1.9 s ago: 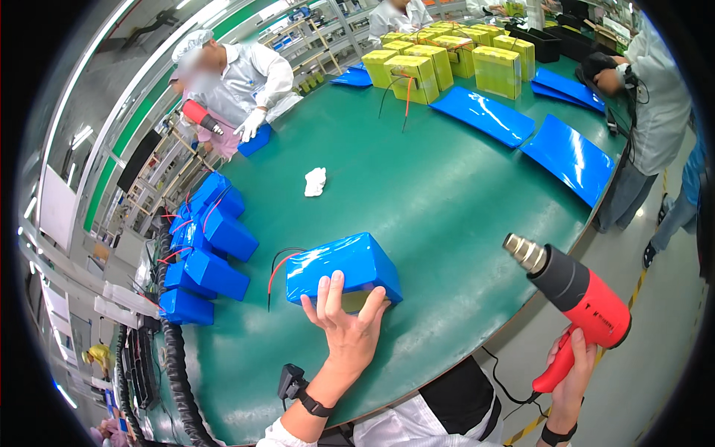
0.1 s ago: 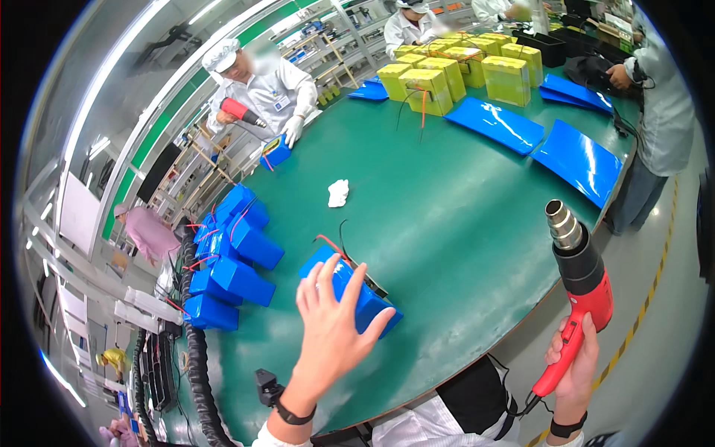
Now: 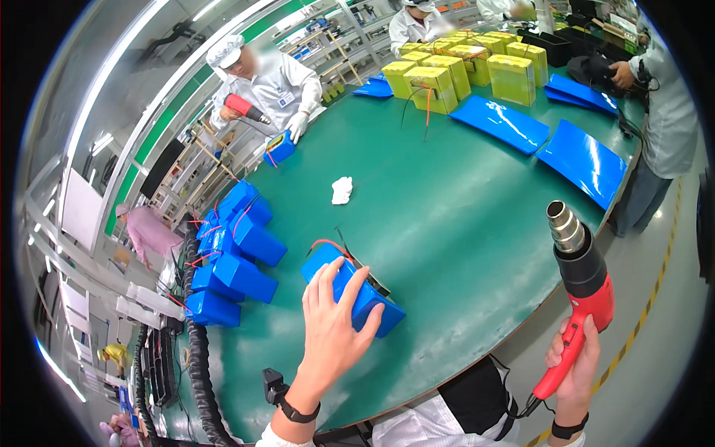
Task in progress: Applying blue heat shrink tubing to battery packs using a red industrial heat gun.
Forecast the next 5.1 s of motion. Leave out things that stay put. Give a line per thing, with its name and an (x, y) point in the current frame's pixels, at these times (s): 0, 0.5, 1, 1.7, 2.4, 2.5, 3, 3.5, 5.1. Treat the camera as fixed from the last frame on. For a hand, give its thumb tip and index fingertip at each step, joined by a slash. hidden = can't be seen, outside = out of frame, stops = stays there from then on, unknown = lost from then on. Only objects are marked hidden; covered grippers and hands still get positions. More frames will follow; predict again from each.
red heat gun: (587, 286) (531, 196) (493, 173) (506, 187) (595, 137) (614, 112) (579, 169) (528, 196) (291, 193)
battery pack in blue wrap with yellow face: (354, 292) (346, 295) (338, 294) (336, 292) (333, 295) (331, 296) (321, 303) stops
left hand: (381, 309)/(365, 271) (340, 348)/(323, 302) (326, 321)/(294, 300) (328, 322)/(325, 310) (365, 340)/(360, 345) (365, 342)/(353, 351) (329, 343)/(311, 343) (331, 342)/(311, 336) (319, 336)/(306, 320)
right hand: (595, 313)/(568, 328) (535, 231)/(521, 256) (511, 183)/(495, 224) (515, 204)/(499, 238) (597, 165)/(589, 177) (614, 145)/(613, 157) (644, 154)/(658, 75) (601, 228)/(616, 87) (328, 210)/(282, 148)

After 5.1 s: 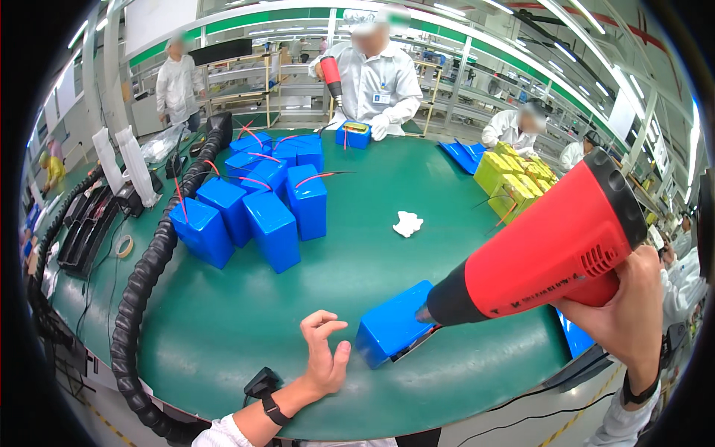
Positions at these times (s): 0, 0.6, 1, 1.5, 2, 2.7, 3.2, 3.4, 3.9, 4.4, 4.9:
red heat gun: (531, 257) (528, 264) (546, 256) (588, 277) (518, 296) (524, 300) stops
battery pack in blue wrap with yellow face: (397, 324) (397, 324) (397, 324) (414, 320) (416, 325) (414, 319) (401, 320) (395, 318) (382, 300) (380, 314) (371, 323)
left hand: (345, 345)/(341, 323) (343, 344)/(339, 321) (345, 338)/(341, 315) (387, 353)/(401, 330) (430, 327)/(437, 303) (422, 405)/(440, 389) (388, 354)/(365, 305) (383, 345)/(363, 302) (345, 259)/(357, 246) (349, 273)/(354, 273) (362, 324)/(327, 295)
right hand: (562, 293)/(582, 251) (560, 299)/(580, 248) (575, 298)/(599, 246) (582, 296)/(566, 309) (511, 312)/(494, 323) (522, 316)/(505, 325) (433, 356)/(432, 344) (445, 304)/(418, 294) (422, 288)/(410, 273) (422, 297)/(409, 285) (421, 312)/(422, 299)

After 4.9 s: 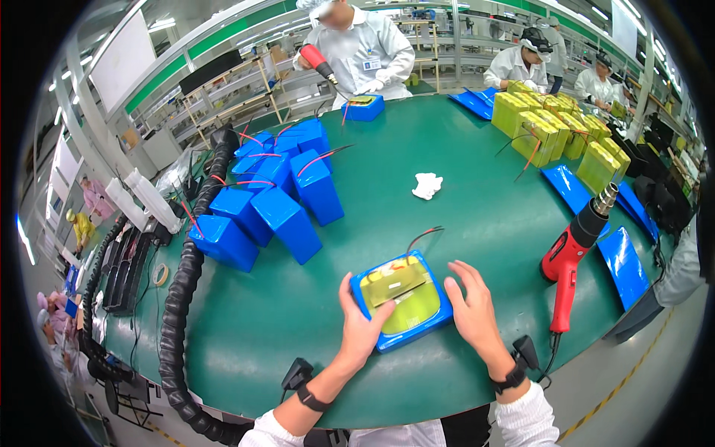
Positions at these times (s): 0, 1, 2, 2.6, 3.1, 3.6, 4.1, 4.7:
red heat gun: (569, 250) (567, 253) (584, 306) (581, 303) (574, 292) (583, 305) (557, 332) (552, 338)
battery pack in blue wrap with yellow face: (401, 299) (399, 308) (394, 312) stops
left hand: (390, 303)/(353, 277) (411, 348)/(410, 334) (339, 325)/(345, 322) (343, 326)/(347, 321) unknown
right hand: (450, 280)/(453, 265) (567, 279)/(551, 288) (613, 340)/(647, 289) (611, 338)/(645, 286) (615, 331)/(638, 281) (618, 341)/(655, 284) (593, 347)/(633, 302) (575, 381)/(612, 313)

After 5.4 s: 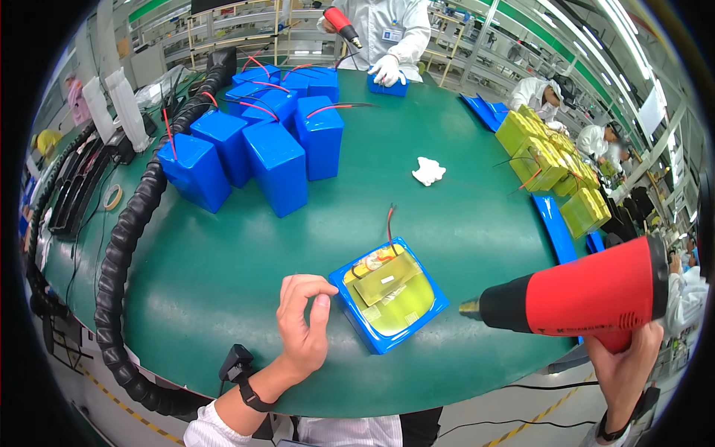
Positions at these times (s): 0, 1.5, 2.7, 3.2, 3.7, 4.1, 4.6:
red heat gun: (564, 299) (551, 267) (557, 256) (549, 233) stops
battery pack in blue wrap with yellow face: (388, 294) (383, 280) stops
blue heat shrink sleeve: (582, 291) (582, 291) (582, 291) (582, 291) (582, 291) (582, 307) (623, 315)
left hand: (323, 298)/(330, 294) (443, 312)/(431, 304) (428, 394)/(448, 388) (436, 385)/(451, 377) (432, 384)/(446, 376) (433, 380)/(446, 373) (430, 369)/(448, 344)
right hand: (592, 335)/(616, 305) (553, 269)/(529, 279) (532, 268)/(511, 278) (527, 249)/(503, 257) (560, 304)/(570, 300) (553, 311)/(557, 310) (582, 368)/(589, 363)

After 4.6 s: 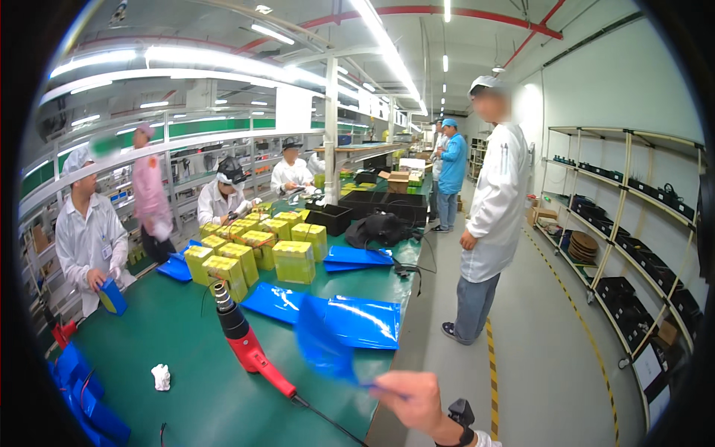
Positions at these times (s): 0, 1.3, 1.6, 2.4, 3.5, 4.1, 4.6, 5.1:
blue heat shrink sleeve: (326, 343) outside outside outside outside outside hidden hidden
right hand: (371, 395)/(370, 386) outside/(279, 433) outside outside outside outside unknown

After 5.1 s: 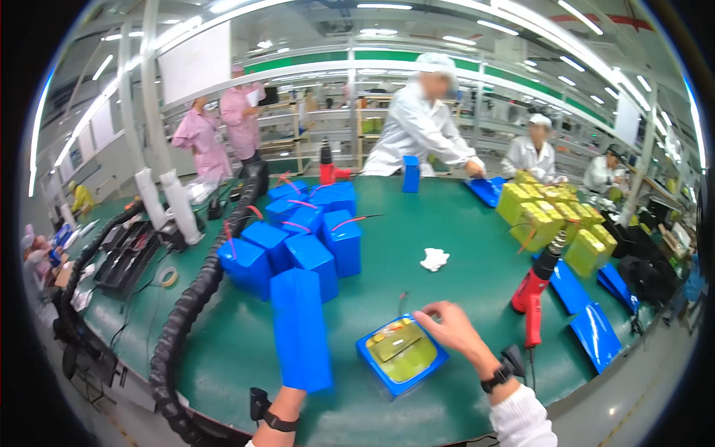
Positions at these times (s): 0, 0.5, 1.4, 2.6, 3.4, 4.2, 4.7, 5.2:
battery pack in blue wrap with yellow face: (402, 354) (402, 354) (402, 354) (399, 356) (407, 363) (404, 376) stops
blue heat shrink sleeve: (302, 330) (312, 274) (340, 270) (376, 281) (415, 284) (419, 306) (425, 302) (423, 309)
left hand: (322, 337)/(319, 333) (325, 314)/(319, 308) (368, 308)/(361, 300) (376, 346)/(354, 339) (404, 349)/(389, 323) (360, 340)/(357, 323) (364, 350)/(365, 329) (356, 357)/(357, 330)
right hand: (411, 318)/(413, 312) (362, 320)/(364, 316) (380, 300)/(388, 308) (409, 306)/(408, 293) (446, 326)/(451, 310) (454, 344)/(456, 334) (457, 336)/(459, 327) (447, 353)/(445, 340)

